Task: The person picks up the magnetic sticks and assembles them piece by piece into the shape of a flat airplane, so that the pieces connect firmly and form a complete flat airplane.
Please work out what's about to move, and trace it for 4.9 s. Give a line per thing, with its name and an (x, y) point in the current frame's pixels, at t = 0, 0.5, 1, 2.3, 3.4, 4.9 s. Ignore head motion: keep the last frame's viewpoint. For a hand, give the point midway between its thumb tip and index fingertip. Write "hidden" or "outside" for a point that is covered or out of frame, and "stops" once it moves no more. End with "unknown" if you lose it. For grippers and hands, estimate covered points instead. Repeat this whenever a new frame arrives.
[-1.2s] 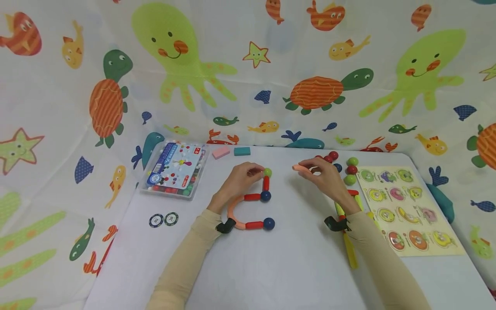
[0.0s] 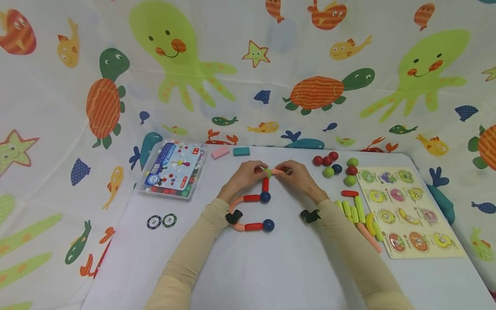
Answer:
green magnetic ball: (328, 172) (328, 172) hidden (326, 173) (296, 173) (290, 174)
left hand: (264, 171) (262, 170) (263, 165) (273, 170) stops
right hand: (272, 173) (270, 171) (301, 158) (321, 172) (292, 175) (288, 173)

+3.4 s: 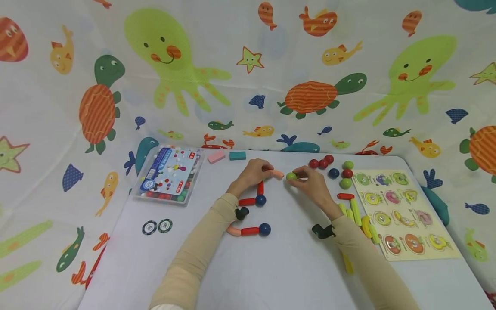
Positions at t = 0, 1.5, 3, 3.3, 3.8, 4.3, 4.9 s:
long lime green magnetic stick: (355, 211) (355, 211) (355, 211) (357, 210) (356, 206) (340, 181) (292, 192)
left hand: (270, 172) (268, 170) (248, 180) (248, 182) (250, 183) (251, 187) (254, 192)
right hand: (287, 178) (284, 176) (352, 195) (353, 205) (352, 203) (336, 177) (289, 188)

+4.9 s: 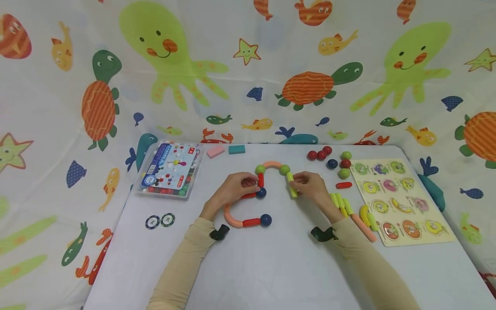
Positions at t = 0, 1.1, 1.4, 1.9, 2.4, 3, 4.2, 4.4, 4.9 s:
dark blue magnetic ball: (332, 164) (332, 164) (332, 164) (332, 164) (332, 164) (330, 164) (311, 172) (305, 184) (295, 199)
left hand: (254, 186) (257, 191) (257, 190) (257, 191) (256, 191) (257, 192) (281, 177) (284, 179) (288, 183)
right hand: (288, 181) (282, 181) (282, 181) (309, 159) (332, 156) (325, 162) (306, 172) (300, 184) (289, 200)

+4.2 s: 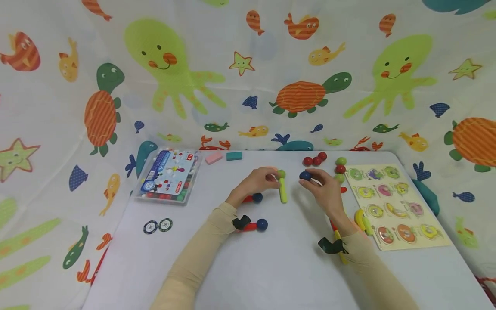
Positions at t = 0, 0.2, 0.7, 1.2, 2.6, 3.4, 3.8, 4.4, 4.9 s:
dark blue magnetic ball: (305, 177) (300, 188) (290, 202) (287, 205) stops
short red magnetic stick: (343, 189) (343, 189) (343, 189) (343, 189) (343, 189) (343, 189) (337, 188) (336, 187) (318, 176)
left hand: (276, 181) (279, 183) (283, 188) (283, 187) (260, 182) (253, 191) (254, 194) stops
right hand: (300, 176) (294, 188) (284, 204) (282, 205) (310, 182) (342, 180) (338, 186) (333, 190) (316, 178)

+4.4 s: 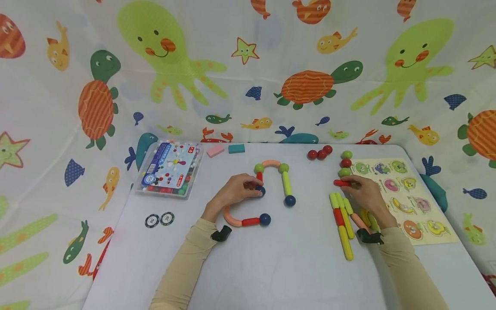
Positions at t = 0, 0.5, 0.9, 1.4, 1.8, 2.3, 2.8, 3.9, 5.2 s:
short red magnetic stick: (342, 183) (325, 171) (277, 183) (272, 191) stops
left hand: (258, 192) (257, 192) (257, 191) (257, 191) (257, 192) (258, 189) (272, 192) (270, 192) (231, 199)
right hand: (339, 185) (321, 173) (275, 186) (268, 193) (268, 194) (273, 190) (287, 200) (282, 194) (261, 224)

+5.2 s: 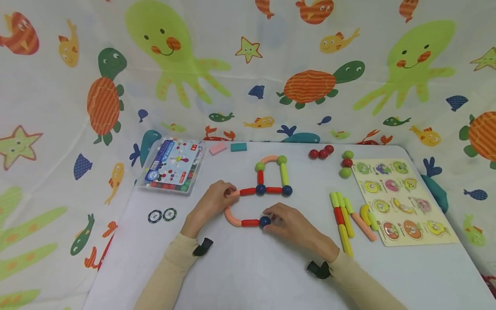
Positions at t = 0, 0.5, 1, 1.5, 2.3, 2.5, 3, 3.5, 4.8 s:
magnetic stick assembly with red and peach sticks and blue balls: (250, 223) (249, 221) (241, 208) (239, 204) (241, 198) stops
green magnetic ball: (260, 166) (260, 166) (255, 154) (255, 149) stops
curved peach magnetic stick: (269, 158) (269, 158) (264, 146) (263, 142) stops
green magnetic ball: (282, 160) (282, 160) (276, 147) (276, 143) stops
long lime green magnetic stick: (284, 175) (284, 175) (278, 162) (277, 157) stops
dark blue magnetic ball: (287, 190) (286, 189) (281, 175) (280, 170) stops
short red magnetic stick: (274, 190) (274, 190) (268, 175) (267, 170) stops
short lime green magnetic stick: (349, 206) (349, 206) (349, 206) (349, 206) (349, 206) (349, 206) (349, 206) (349, 203) (320, 177)
left hand: (233, 196) (228, 198) (225, 182) (227, 179) (241, 202) (241, 202) (244, 202) stops
right hand: (262, 221) (281, 190) (275, 176) (274, 171) (273, 170) (280, 167) (346, 164) (348, 201) (315, 178)

